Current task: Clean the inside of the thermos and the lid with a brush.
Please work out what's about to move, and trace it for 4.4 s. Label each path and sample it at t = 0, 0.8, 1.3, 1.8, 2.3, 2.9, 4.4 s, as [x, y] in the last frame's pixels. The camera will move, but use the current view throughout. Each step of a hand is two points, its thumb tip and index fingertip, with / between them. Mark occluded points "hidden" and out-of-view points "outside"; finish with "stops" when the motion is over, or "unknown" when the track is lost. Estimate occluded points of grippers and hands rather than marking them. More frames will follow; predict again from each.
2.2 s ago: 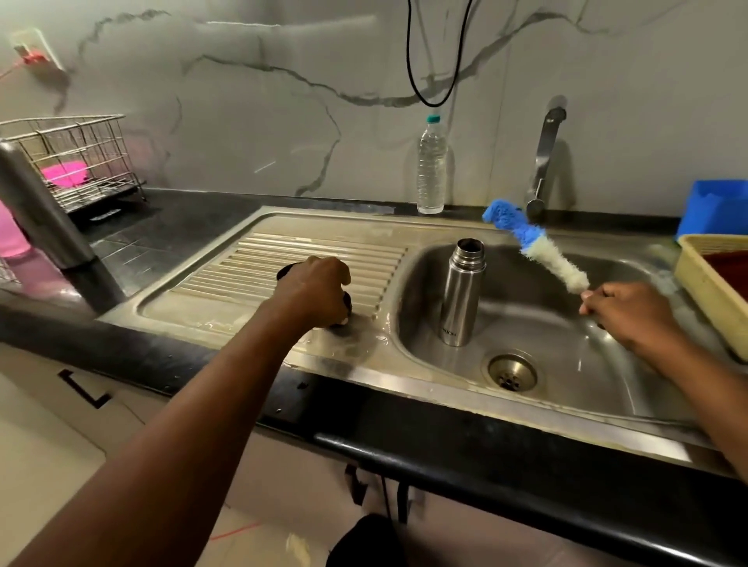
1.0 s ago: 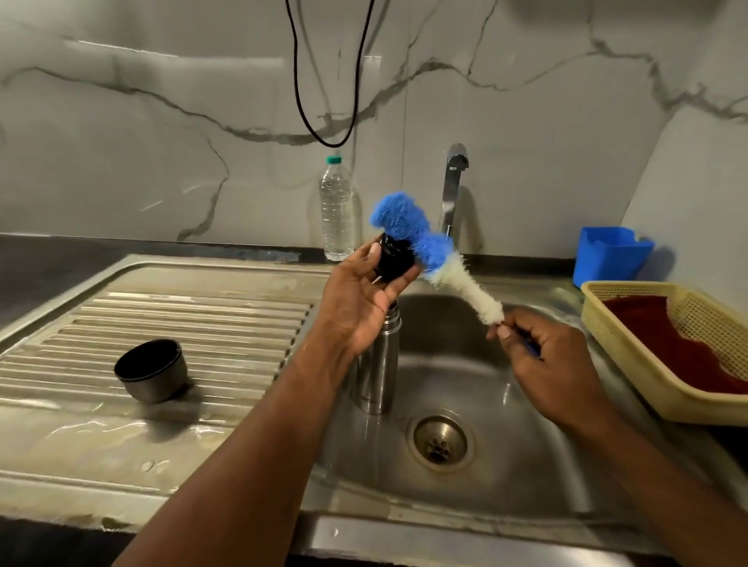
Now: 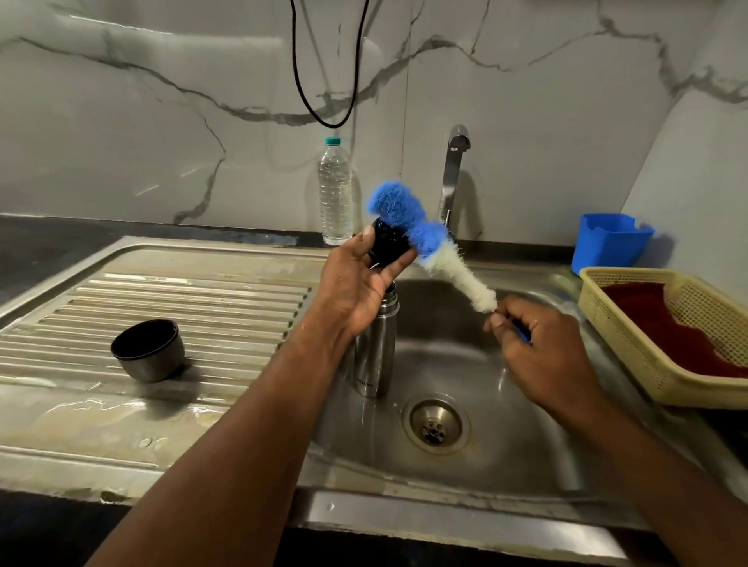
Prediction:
blue and white bottle brush: [463, 278] [457, 277] [451, 280] [462, 278] [444, 290] [455, 285] [460, 282]
black thermos stopper: [388, 242] [377, 233] [378, 240] [393, 238] [373, 252] [378, 246] [377, 240]
left hand: [377, 236]/[393, 231] [371, 223]/[379, 224] [373, 228]/[391, 219] [380, 242]/[395, 226] [371, 241]/[379, 220] [376, 253]/[386, 217] [374, 263]/[378, 230]
right hand: [490, 321]/[484, 329] [488, 318]/[483, 325] [482, 320]/[479, 329] [486, 322]/[484, 336] [475, 328]/[475, 344] [481, 326]/[481, 342] [485, 325]/[485, 343]

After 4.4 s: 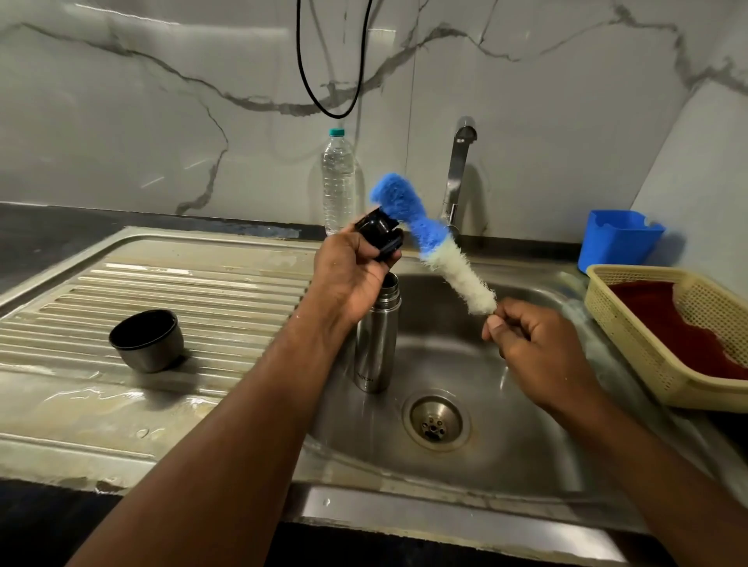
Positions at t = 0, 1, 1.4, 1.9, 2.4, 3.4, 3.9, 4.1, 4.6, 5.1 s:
blue and white bottle brush: [463, 277] [450, 283] [449, 283] [461, 278] [455, 281] [498, 265] [491, 273] [489, 277] [480, 284] [477, 284]
black thermos stopper: [380, 233] [365, 236] [368, 239] [377, 233] [371, 238] [355, 212] [353, 337] [347, 380] [354, 423] [355, 423]
left hand: [376, 256]/[381, 223] [357, 209]/[381, 208] [361, 213]/[388, 211] [365, 220]/[396, 215] [359, 218]/[391, 211] [345, 196]/[366, 211] [372, 339]/[351, 324] [367, 391]/[353, 368] [373, 439]/[356, 398] [378, 425]/[365, 379]
right hand: [488, 322]/[488, 340] [485, 321]/[485, 332] [482, 322]/[482, 330] [489, 320]/[487, 329] [485, 325]/[487, 337] [519, 310]/[511, 323] [513, 313]/[506, 327] [512, 316]/[504, 330] [506, 322]/[500, 335] [502, 321]/[496, 336]

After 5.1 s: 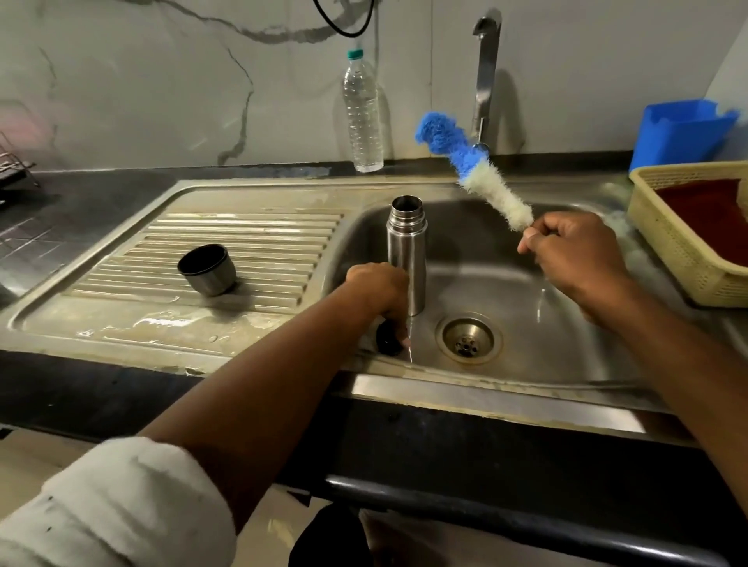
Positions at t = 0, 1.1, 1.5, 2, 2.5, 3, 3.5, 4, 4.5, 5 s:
blue and white bottle brush: [501, 198] [498, 201] [502, 172] [489, 180] [493, 180] [495, 185] [486, 186] [482, 190] [483, 190] [494, 187]
steel thermos cup lid: [207, 270] [261, 227] [388, 118] [404, 139] [404, 143] [409, 135] [404, 149] [404, 153] [394, 147] [399, 134]
left hand: [409, 339]/[397, 301] [292, 243]/[250, 207] [405, 118]/[379, 116] [409, 135]/[416, 137] [411, 140]/[416, 139] [405, 133]/[417, 135] [409, 142]/[414, 140] [405, 152]/[414, 143] [384, 117]/[406, 130] [387, 121]/[405, 128]
right hand: [527, 233]/[520, 249] [522, 236]/[516, 254] [530, 214]/[520, 226] [516, 220]/[506, 230] [520, 219]/[514, 231] [517, 224]/[513, 238] [514, 223]/[511, 238] [512, 226]/[511, 246] [509, 228]/[508, 249] [515, 223]/[515, 246]

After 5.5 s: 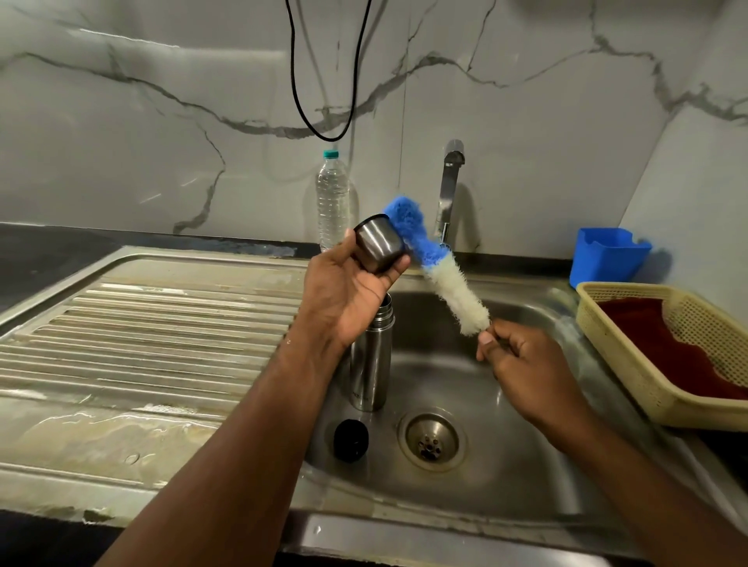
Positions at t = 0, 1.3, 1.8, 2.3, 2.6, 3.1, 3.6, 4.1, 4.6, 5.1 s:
blue and white bottle brush: [460, 299] [443, 300] [439, 301] [442, 297] [433, 300] [453, 292] [443, 298] [430, 304] [426, 307] [439, 299]
steel thermos cup lid: [379, 242] [358, 248] [349, 252] [351, 239] [364, 230] [372, 240] [358, 241] [346, 249] [360, 233] [346, 233]
left hand: [355, 235]/[380, 230] [342, 226]/[361, 226] [345, 227]/[369, 223] [330, 230]/[369, 226] [341, 229]/[375, 229] [353, 231]/[380, 232] [356, 234]/[365, 233] [336, 226]/[360, 221] [340, 234]/[366, 224] [323, 215]/[355, 221]
right hand: [481, 333]/[483, 359] [469, 338]/[472, 352] [471, 337]/[472, 347] [469, 336]/[468, 346] [468, 337]/[468, 346] [471, 333]/[468, 343] [469, 334]/[471, 351] [458, 340]/[465, 361] stops

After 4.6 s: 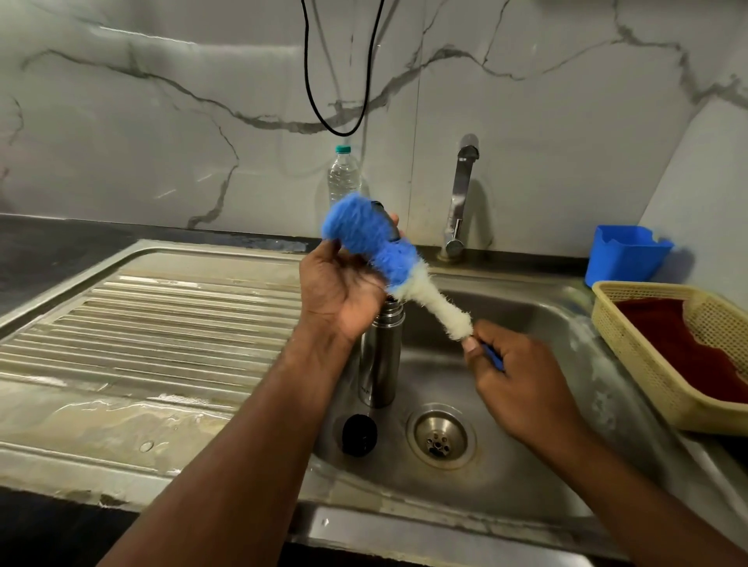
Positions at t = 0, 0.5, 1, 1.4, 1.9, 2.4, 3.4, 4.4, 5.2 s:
blue and white bottle brush: [437, 304] [450, 296] [444, 309] [427, 309] [417, 302] [429, 305] [435, 297] [453, 316] [482, 301]
steel thermos cup lid: [372, 228] [357, 228] [329, 243] [329, 254] [338, 266] [347, 278] [348, 265] [369, 249] [345, 295]
left hand: [352, 229]/[378, 219] [335, 210]/[367, 216] [334, 237]/[339, 223] [312, 218]/[322, 243] [301, 208]/[335, 255] [321, 223]/[339, 254] [329, 236]/[349, 260] [376, 247]/[369, 228] [362, 325]/[359, 284]
right hand: [467, 340]/[474, 361] [468, 336]/[472, 360] [480, 337]/[486, 354] [475, 342]/[466, 335] [484, 335]/[463, 309] [489, 346]/[475, 327] [490, 335]/[479, 316] [483, 347]/[467, 351] [504, 335]/[488, 338]

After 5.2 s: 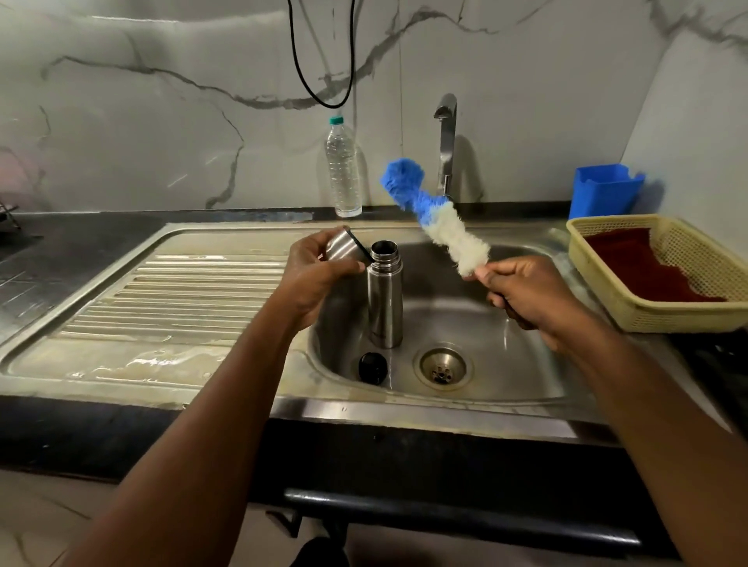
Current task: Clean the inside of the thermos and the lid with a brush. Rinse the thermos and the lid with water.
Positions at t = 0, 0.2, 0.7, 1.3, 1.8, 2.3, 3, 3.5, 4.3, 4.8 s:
blue and white bottle brush: [460, 242] [472, 235] [464, 249] [467, 252] [483, 240] [520, 202] [674, 131] [630, 149] [634, 134] [634, 134]
steel thermos cup lid: [347, 249] [384, 288] [406, 368] [405, 379] stops
left hand: [362, 270]/[357, 238] [392, 306]/[389, 268] [406, 390]/[406, 354] [410, 392]/[411, 358] [455, 284]/[443, 266] [465, 268]/[459, 239] [457, 277]/[455, 247] [458, 282]/[458, 248] [455, 273]/[454, 242] [444, 194]/[446, 181]
right hand: [480, 268]/[468, 273] [488, 261]/[476, 267] [481, 270]/[473, 276] [484, 272]/[482, 285] [510, 269]/[503, 267] [572, 212]/[561, 203] [734, 89]/[727, 85] [653, 106]/[651, 107] [483, 223]/[481, 210] [438, 260]/[443, 251]

